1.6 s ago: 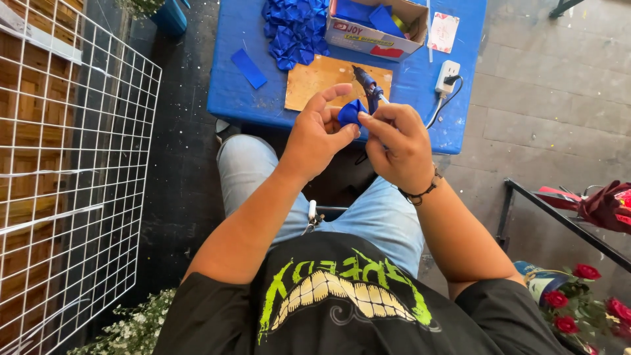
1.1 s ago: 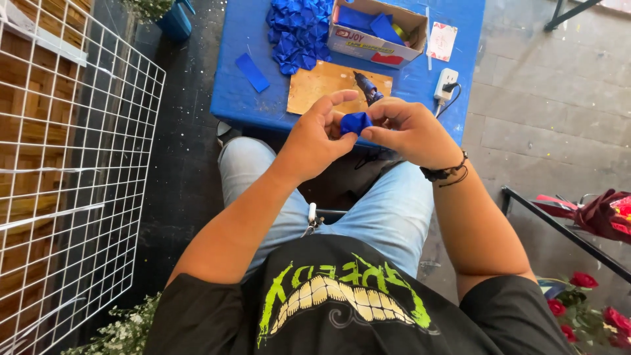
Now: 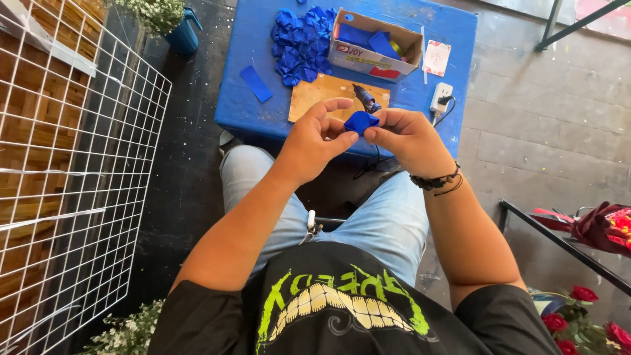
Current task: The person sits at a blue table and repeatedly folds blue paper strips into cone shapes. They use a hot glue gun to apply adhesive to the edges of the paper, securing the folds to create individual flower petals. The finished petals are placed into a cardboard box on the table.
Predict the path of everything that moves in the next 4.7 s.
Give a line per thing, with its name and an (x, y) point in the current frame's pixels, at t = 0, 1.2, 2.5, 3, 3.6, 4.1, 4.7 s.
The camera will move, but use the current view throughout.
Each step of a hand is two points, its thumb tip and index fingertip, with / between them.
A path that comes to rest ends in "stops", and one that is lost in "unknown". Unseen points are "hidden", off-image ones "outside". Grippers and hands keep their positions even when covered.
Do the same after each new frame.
folded blue petal: (361, 122) (361, 126) (360, 117) (343, 119) (308, 114) hidden hidden
blue ribbon strip: (256, 84) (256, 84) (256, 84) (256, 84) (256, 84) (278, 85) (322, 108)
left hand: (354, 137)/(349, 104) (352, 130)/(350, 130) (350, 114)/(346, 114) (335, 114)/(332, 119) (271, 108)/(266, 99) (284, 101)/(281, 97) (324, 115)/(316, 101)
right hand: (359, 132)/(365, 138) (367, 117)/(372, 129) (351, 122)/(359, 132) (349, 119)/(352, 126) (313, 116)/(315, 117) (338, 156)/(341, 160) (359, 123)/(376, 111)

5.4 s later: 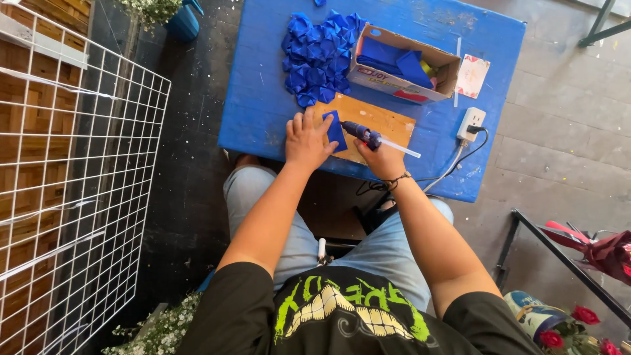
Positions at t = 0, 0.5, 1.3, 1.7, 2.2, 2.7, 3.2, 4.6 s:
blue ribbon strip: (335, 131) (336, 132) (336, 131) (336, 131) (335, 131) (336, 132) (328, 139) (334, 148)
hot glue gun: (362, 133) (360, 132) (363, 139) (365, 145) (367, 154) (393, 136) stops
left hand: (335, 145)/(330, 116) (335, 144)/(332, 116) (335, 145)/(332, 117) (335, 144)/(332, 116) (335, 143)/(332, 116) (326, 125)/(324, 112) (333, 122)/(333, 118) (330, 135)/(337, 139)
right hand: (356, 142)/(368, 148) (352, 140)/(367, 145) (355, 149)/(370, 151) (357, 154)/(371, 157) (360, 160)/(373, 164) (379, 146)/(390, 149) (396, 178)/(400, 179) (350, 150)/(347, 150)

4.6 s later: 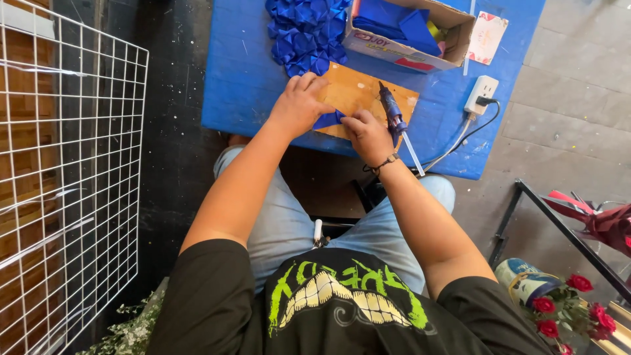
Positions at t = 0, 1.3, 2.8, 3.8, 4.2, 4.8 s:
blue ribbon strip: (329, 120) (339, 117) (355, 151) (361, 170) stops
left hand: (325, 105)/(332, 110) (333, 113)/(338, 116) (354, 154)/(347, 120) (358, 187)/(359, 146) (360, 189)/(362, 150) (368, 193)/(361, 143)
right hand: (347, 122)/(343, 122) (343, 126)/(344, 125) (373, 173)/(369, 171) (382, 186)/(382, 179) (383, 187)/(382, 185) (401, 203)/(410, 183)

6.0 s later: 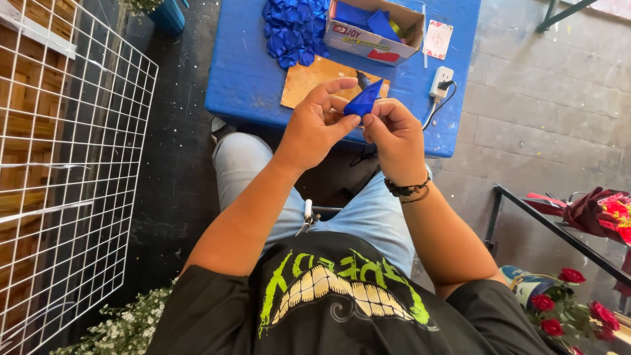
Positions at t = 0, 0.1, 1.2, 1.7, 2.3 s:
blue ribbon strip: (363, 101) (362, 100) (352, 110) (348, 106) (357, 109)
left hand: (360, 122)/(354, 81) (359, 120)/(353, 81) (356, 124)/(360, 122) (354, 116)/(356, 117) (354, 123)/(355, 127)
right hand: (366, 115)/(370, 122) (364, 114)/(370, 122) (371, 107)/(368, 108) (375, 114)/(361, 113) (363, 107)/(370, 115)

